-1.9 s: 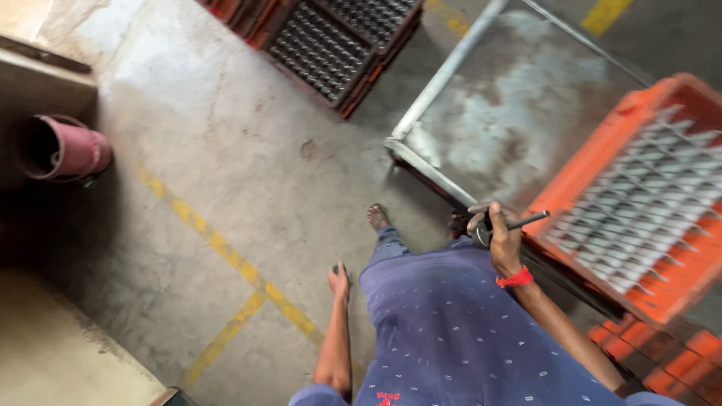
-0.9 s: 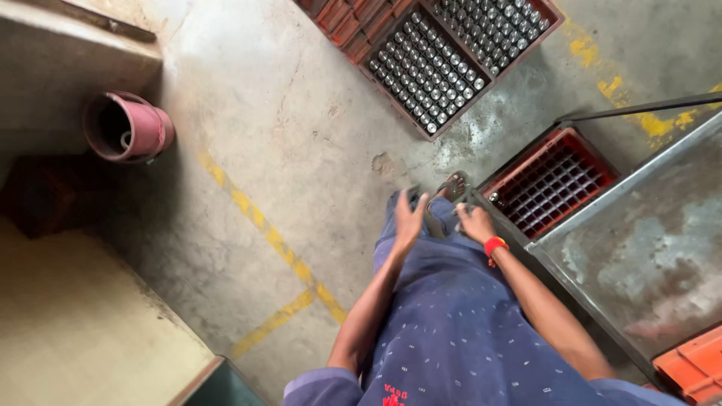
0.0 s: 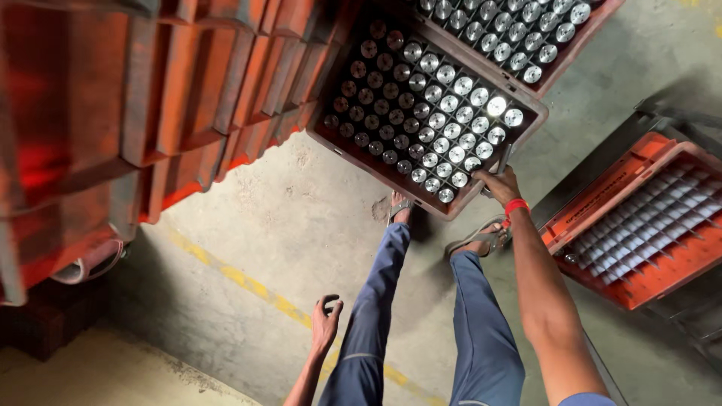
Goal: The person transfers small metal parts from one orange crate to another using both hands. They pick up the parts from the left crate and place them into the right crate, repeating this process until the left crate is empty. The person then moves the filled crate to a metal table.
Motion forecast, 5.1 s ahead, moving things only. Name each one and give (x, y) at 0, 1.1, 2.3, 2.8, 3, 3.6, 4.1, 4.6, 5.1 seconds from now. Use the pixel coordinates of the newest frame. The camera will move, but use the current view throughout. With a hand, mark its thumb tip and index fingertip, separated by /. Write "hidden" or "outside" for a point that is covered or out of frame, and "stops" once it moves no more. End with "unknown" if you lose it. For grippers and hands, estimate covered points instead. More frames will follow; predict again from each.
orange crate full of metal cylinders: (423, 113) (471, 241) outside outside outside outside stops
metal pin gauge with rod handle: (496, 175) (499, 315) outside outside outside outside outside outside outside
left hand: (343, 295)/(338, 290) (433, 162)/(423, 154) outside outside outside outside outside outside outside
right hand: (464, 162)/(472, 165) (484, 280)/(484, 280) outside outside outside outside outside outside outside

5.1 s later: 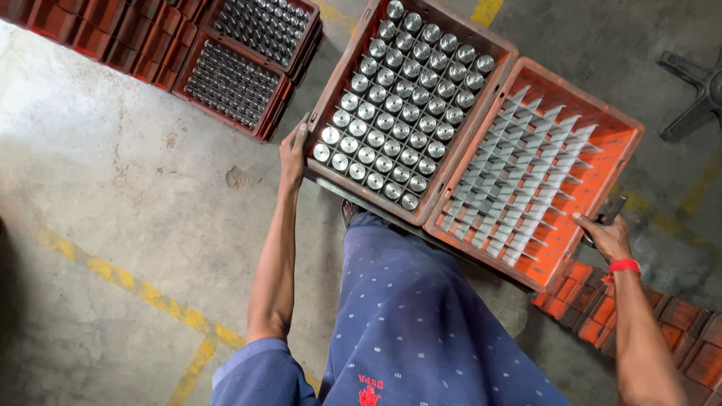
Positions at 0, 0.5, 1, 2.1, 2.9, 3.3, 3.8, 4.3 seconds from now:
metal pin gauge with rod handle: (604, 220) (602, 210) (542, 258) (486, 296) (550, 273) (538, 240) (511, 249) (503, 259)
shiny metal cylinder: (410, 202) (410, 202) (409, 199) (447, 188) (519, 280) (493, 252) (441, 225) (444, 220)
left hand: (305, 124)/(308, 113) (319, 133)/(283, 110) (398, 210)/(413, 200) (430, 221)/(444, 194) (510, 293)/(506, 273) (480, 264)/(469, 238) (423, 236)/(430, 230) (408, 200)/(403, 178)
right hand: (572, 213)/(586, 215) (583, 203)/(619, 184) (559, 231)/(547, 233) (487, 280)/(478, 273) (533, 250)/(534, 240) (533, 220)/(534, 213) (509, 231)/(510, 226) (497, 242)/(499, 235)

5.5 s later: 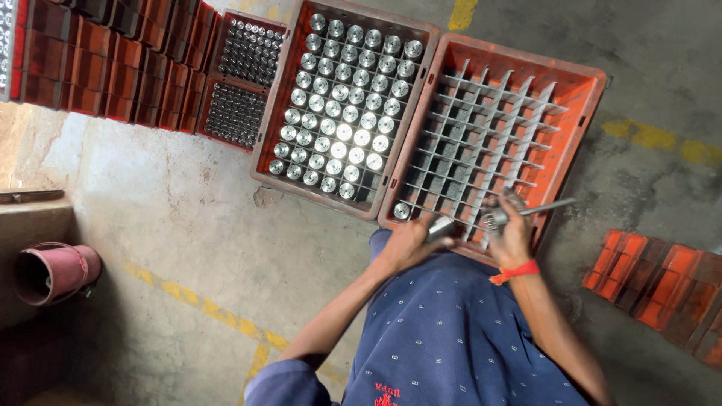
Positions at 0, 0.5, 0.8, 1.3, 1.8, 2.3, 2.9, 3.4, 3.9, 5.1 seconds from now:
metal pin gauge with rod handle: (510, 217) (499, 227) (492, 227) (497, 234) (503, 211) (511, 213) (523, 217) (484, 205) (475, 213) (496, 230)
shiny metal cylinder: (441, 228) (419, 215) stops
shiny metal cylinder: (375, 162) (375, 162) (375, 162) (373, 163) (449, 225) (443, 213) (424, 214) (435, 211) (444, 226) (434, 200)
left hand: (450, 243)/(437, 218) (397, 211)/(406, 196) (382, 173)/(379, 151) (385, 175)/(373, 155) (460, 244)/(456, 223) (458, 224)/(450, 207) (434, 235)/(428, 205) (441, 223)/(435, 207) (449, 244)/(452, 220) (393, 152)/(384, 129)
right hand: (501, 196)/(501, 189) (493, 210)/(494, 204) (484, 211)/(484, 205) (489, 218)/(489, 213) (492, 193)/(491, 186) (498, 192)/(498, 184) (516, 193)/(519, 187) (474, 185)/(479, 176) (459, 196)/(460, 190) (488, 213)/(490, 208)

